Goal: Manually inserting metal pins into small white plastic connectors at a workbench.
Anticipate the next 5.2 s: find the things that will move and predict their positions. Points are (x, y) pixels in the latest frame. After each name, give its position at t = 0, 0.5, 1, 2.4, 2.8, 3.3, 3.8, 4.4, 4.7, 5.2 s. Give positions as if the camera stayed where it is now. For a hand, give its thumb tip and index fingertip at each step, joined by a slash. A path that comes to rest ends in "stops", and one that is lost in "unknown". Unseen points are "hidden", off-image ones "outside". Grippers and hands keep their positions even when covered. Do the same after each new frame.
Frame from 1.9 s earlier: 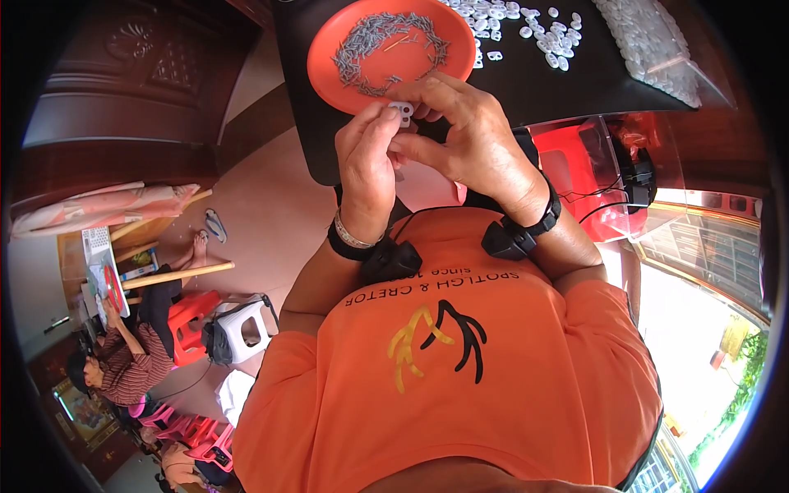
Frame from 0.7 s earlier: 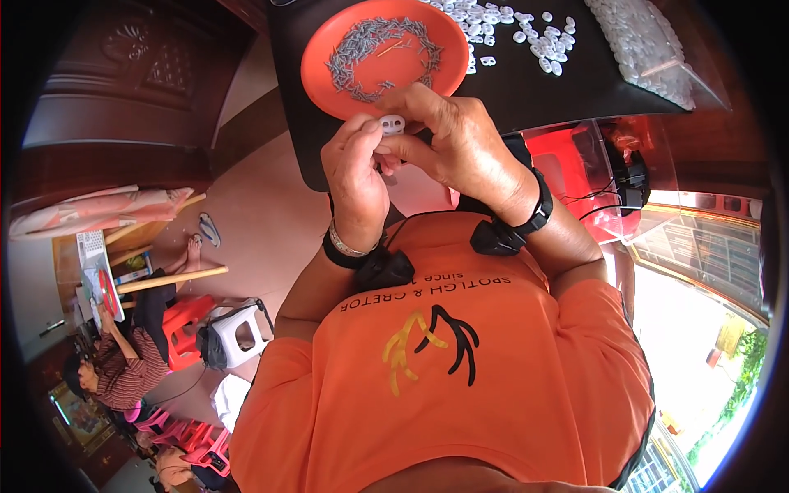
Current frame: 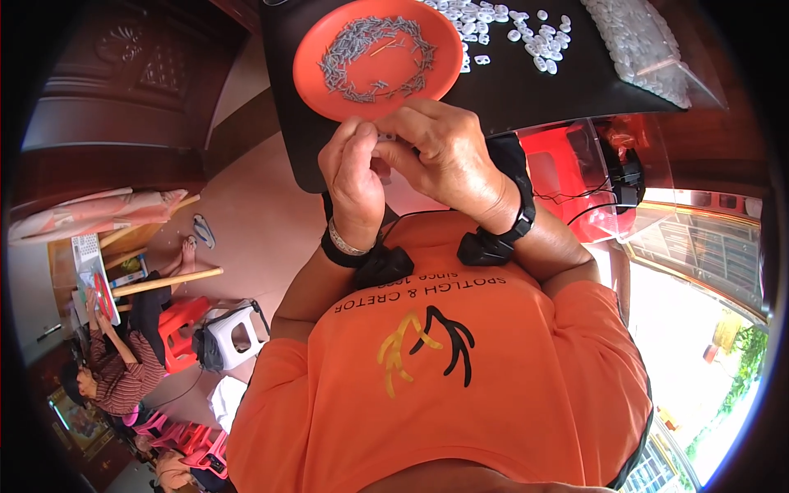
white plastic connector assembly: (385, 136) (515, 5) hidden hidden hidden hidden hidden hidden hidden hidden
white plastic connector base: (482, 59) (482, 59) (482, 59) (482, 59) (482, 59) (482, 59) (482, 59) (482, 59) (482, 59) (481, 43)
left hand: (363, 122)/(376, 144) (317, 133)/(330, 132) (322, 131)/(311, 119) (318, 131)/(302, 121) (322, 127)/(303, 116) (324, 119)/(306, 108) (324, 111)/(304, 103) (334, 116)/(319, 108) (332, 123)/(323, 116) (319, 142)/(320, 130)
right hand: (384, 149)/(389, 132) (525, 16)/outside unknown

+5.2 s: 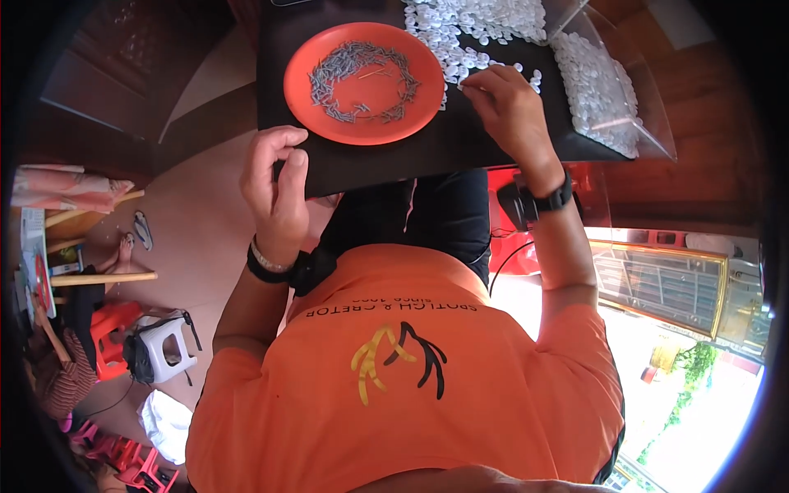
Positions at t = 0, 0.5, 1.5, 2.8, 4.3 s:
white plastic connector base: (461, 85) (395, 148) (397, 16) (350, 123) (382, 111)
left hand: (299, 152)/(302, 140) (380, 135)/(394, 146) outside/(399, 19) (345, 124)/(351, 137) (377, 111)/(385, 126)
right hand: (471, 93)/(470, 88) (406, 150)/(401, 135) (420, 57)/(416, 35) (395, 65)/(396, 58) (392, 97)/(390, 108)

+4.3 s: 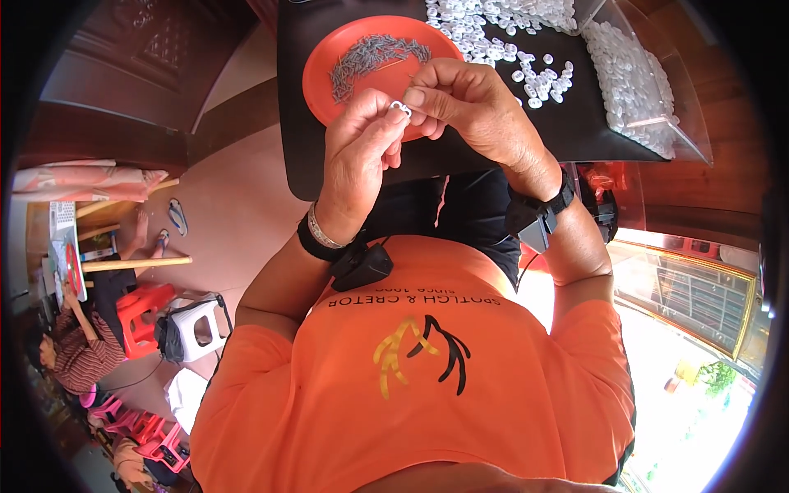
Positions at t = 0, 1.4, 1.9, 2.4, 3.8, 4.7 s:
white plastic connector base: (401, 108) (405, 117) (421, 126) (411, 117) (402, 117) (410, 115)
white oval connector cover: (518, 102) (512, 100) (505, 88) (429, 121) (417, 103) (417, 112)
small metal pin: (406, 102) (412, 112) (427, 121) (419, 110) hidden hidden
left hand: (395, 109)/(404, 124) (399, 114)/(404, 131) (413, 121)/(417, 141) (399, 115)/(412, 131) (397, 115)/(401, 132) (405, 111)/(417, 125)
right hand: (410, 95)/(409, 105) (517, 97)/(518, 88) (505, 88)/(508, 85) (436, 134)/(417, 112) (429, 104)/(418, 92) (418, 135)/(419, 110)

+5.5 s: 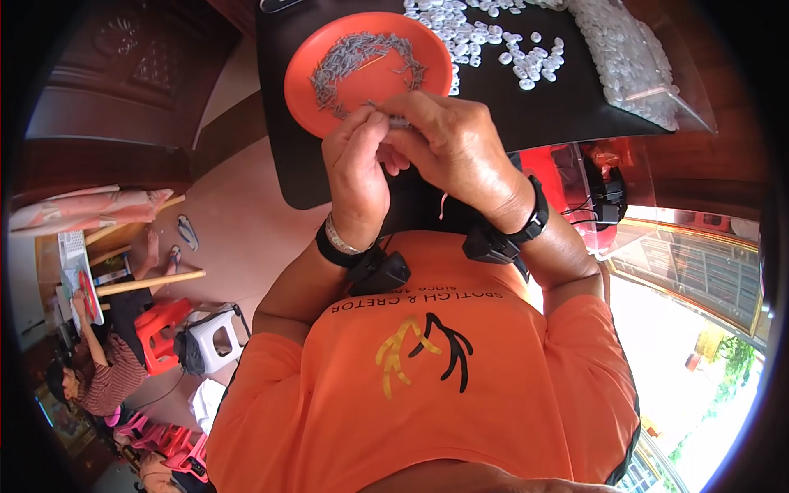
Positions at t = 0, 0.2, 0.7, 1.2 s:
white plastic connector base: (397, 123) (392, 124) (677, 17) hidden
white oval connector cover: (398, 121) (392, 121) (677, 17) hidden

